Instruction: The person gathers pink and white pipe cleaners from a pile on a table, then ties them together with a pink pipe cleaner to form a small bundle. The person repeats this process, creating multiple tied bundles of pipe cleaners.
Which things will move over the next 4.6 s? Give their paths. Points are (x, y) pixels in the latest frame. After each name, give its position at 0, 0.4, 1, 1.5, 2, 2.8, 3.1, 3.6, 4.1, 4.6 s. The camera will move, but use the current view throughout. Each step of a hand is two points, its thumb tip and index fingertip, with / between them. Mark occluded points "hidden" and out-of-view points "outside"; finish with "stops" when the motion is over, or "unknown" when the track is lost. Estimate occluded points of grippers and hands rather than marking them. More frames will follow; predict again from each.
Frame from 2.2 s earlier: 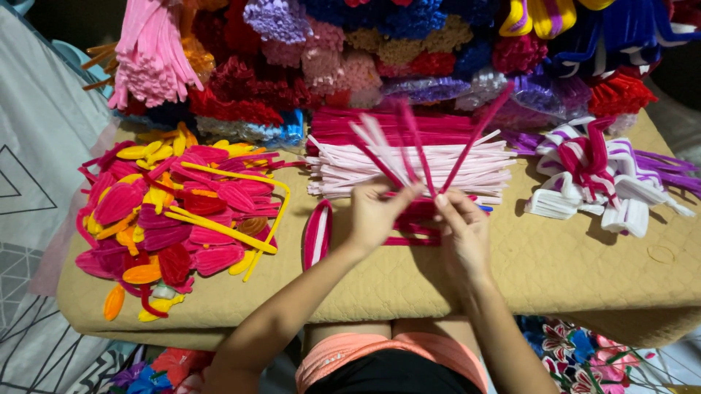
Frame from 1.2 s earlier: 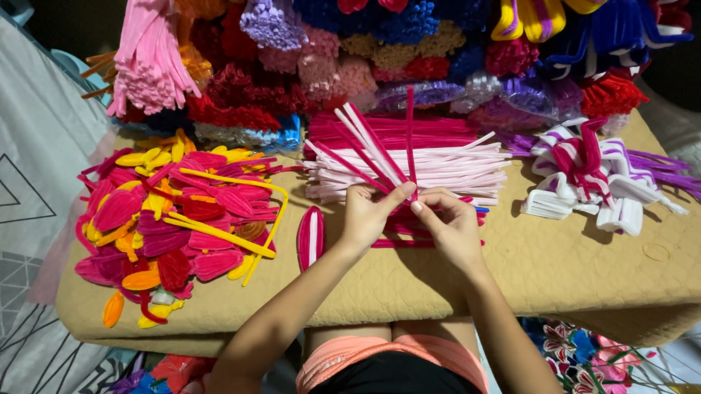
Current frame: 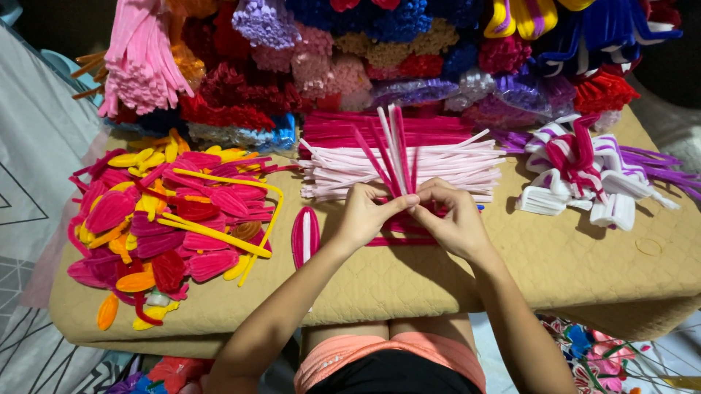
bundle of pink and white pipe cleaners: (394, 159) (359, 141) (320, 129) (370, 159) (391, 157) (396, 185) (308, 128) (331, 132) (363, 154) (382, 159)
dark pink pipe cleaner: (405, 241) (405, 241) (438, 234) (397, 150) (413, 152) (474, 138) (438, 152) (417, 152) (392, 132) hidden
left hand: (416, 201)/(414, 201) (395, 183)/(391, 177) (366, 155)/(364, 162) (422, 188)/(417, 194) (426, 199)/(419, 201) (431, 200)/(417, 200) (354, 147)/(351, 161) (372, 170)/(366, 170) (409, 184)/(400, 179) (370, 177)/(368, 207)
right hand: (410, 209)/(406, 204) (455, 238)/(448, 232) (485, 232)/(482, 230) (420, 203)/(426, 200) (422, 205)/(422, 200) (430, 199)/(426, 198) (435, 209)/(435, 207) (427, 204)/(427, 201) (406, 200)/(406, 197) (436, 189)/(435, 189)

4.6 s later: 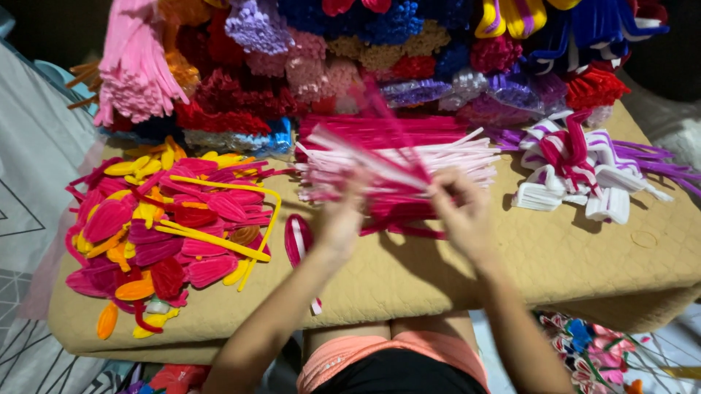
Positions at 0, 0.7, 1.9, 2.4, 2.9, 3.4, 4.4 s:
bundle of pink and white pipe cleaners: (375, 159) (402, 256) (414, 257) (385, 246) (347, 225) (386, 231) (387, 239)
long dark pink pipe cleaner: hidden hidden hidden (462, 241) (448, 241) (426, 171) (422, 243)
left hand: (362, 177)/(362, 207) (449, 243)/(470, 250) (444, 251)/(466, 254) (415, 231)/(436, 239) (362, 204)/(388, 198) (406, 220)/(421, 205) (414, 223)/(432, 223)
right hand: (428, 187)/(428, 187) (436, 230)/(450, 222) (439, 240)/(455, 225) (443, 208)/(444, 207) (465, 254)/(465, 250) (420, 192)/(422, 175) (428, 183)/(427, 180)

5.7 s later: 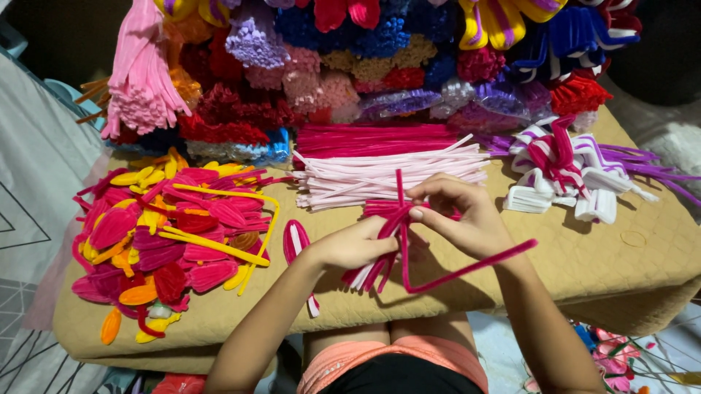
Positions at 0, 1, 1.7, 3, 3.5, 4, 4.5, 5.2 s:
bundle of pink and white pipe cleaners: (378, 250) (371, 261) (334, 255) (341, 273) (335, 250) (347, 256) (346, 275) (331, 245)
long dark pink pipe cleaner: (414, 287) (402, 315) (410, 254) (429, 241) (430, 197) (437, 200) (433, 251) (419, 246)
left hand: (406, 245)/(414, 259) (416, 243)/(426, 256) (383, 236)/(358, 240) (390, 265)/(390, 259) (377, 231)/(381, 224) (380, 233)/(387, 227) (383, 246)/(389, 244) (400, 239)/(392, 236)
right hand: (410, 214)/(407, 197) (407, 232)/(407, 229) (488, 148)/(494, 129) (398, 260)/(405, 260) (410, 242)/(403, 233) (431, 209)/(429, 206) (419, 249)/(403, 243) (406, 226)/(412, 238)

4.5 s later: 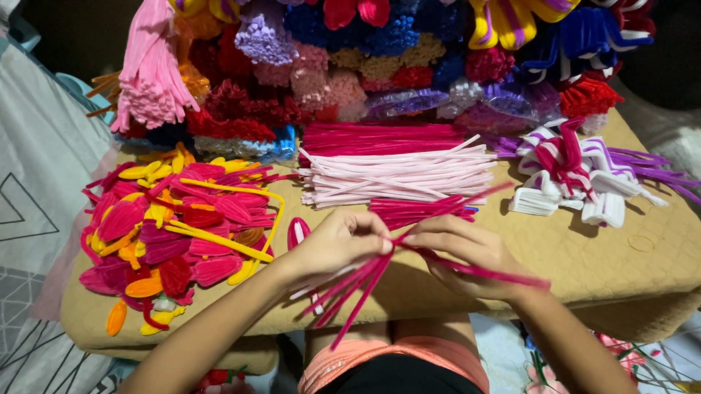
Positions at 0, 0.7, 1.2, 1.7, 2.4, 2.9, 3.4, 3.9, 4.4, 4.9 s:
bundle of pink and white pipe cleaners: (350, 274) (336, 243) (367, 235) (388, 192) (390, 209) (401, 201) (378, 180) (386, 184) (395, 190) (398, 190)
long dark pink pipe cleaner: (438, 252) (424, 247) (408, 246) (383, 123) hidden hidden hidden hidden hidden hidden
left hand: (388, 246)/(394, 244) (405, 239)/(397, 236) (417, 235)/(412, 230) (405, 149)/(408, 126) (389, 177)/(389, 163) (409, 191)/(401, 172) (382, 165)/(371, 166) (389, 169)/(380, 171) (400, 177)/(387, 178) (403, 179)/(391, 182)
right hand: (424, 249)/(408, 242) (411, 225)/(417, 238) (424, 227)/(423, 227) (428, 181)/(429, 171) (410, 186)/(407, 181) (398, 157)/(402, 146) (388, 202)/(397, 185) (399, 198)/(401, 182) (403, 192)/(405, 185) (403, 195)/(406, 191)

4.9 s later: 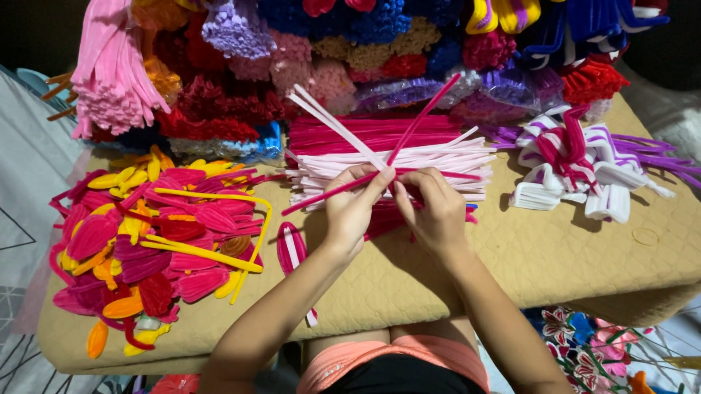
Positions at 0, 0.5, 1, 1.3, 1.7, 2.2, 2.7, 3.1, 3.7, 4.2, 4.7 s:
bundle of pink and white pipe cleaners: (390, 177) (365, 158) (409, 194) (418, 181) (427, 180) (429, 169) (471, 138) (411, 193) (404, 208) (409, 223) (436, 207)
left hand: (395, 166)/(383, 169) (362, 145)/(349, 145) (417, 178)/(407, 172) (415, 186)/(413, 177) (400, 187)/(401, 180) (405, 191)/(394, 207) (385, 215)/(366, 226) (409, 199)/(428, 200) (422, 214)/(437, 225) (429, 231)/(413, 251) (431, 265)/(441, 288)
right hand: (396, 183)/(399, 179) (433, 215)/(432, 213) (409, 200)/(405, 189) (415, 176)/(418, 170) (419, 178)/(421, 174) (423, 158)/(426, 158) (475, 123)/(478, 125) (405, 177)/(410, 176) (441, 174)/(450, 165) (420, 209)/(419, 211) (453, 172)/(452, 175)

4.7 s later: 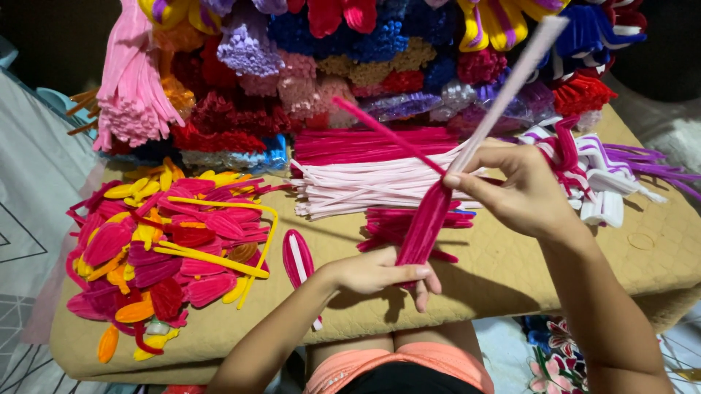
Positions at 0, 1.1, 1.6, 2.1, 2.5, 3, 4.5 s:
bundle of pink and white pipe cleaners: (432, 213) (404, 224) (403, 221) (399, 224) (405, 252) (398, 239) (398, 231)
left hand: (428, 270)/(438, 293) (426, 231)/(434, 241) (430, 223)/(447, 236) (425, 230)/(433, 239) (420, 270)/(440, 280) (415, 248)/(434, 252) (414, 249)/(431, 255)
right hand: (445, 180)/(444, 182) (416, 204)/(419, 212) (436, 174)/(427, 178) (414, 211)/(404, 180) (426, 230)/(406, 218) (408, 218)/(397, 209) (393, 204)/(395, 207)

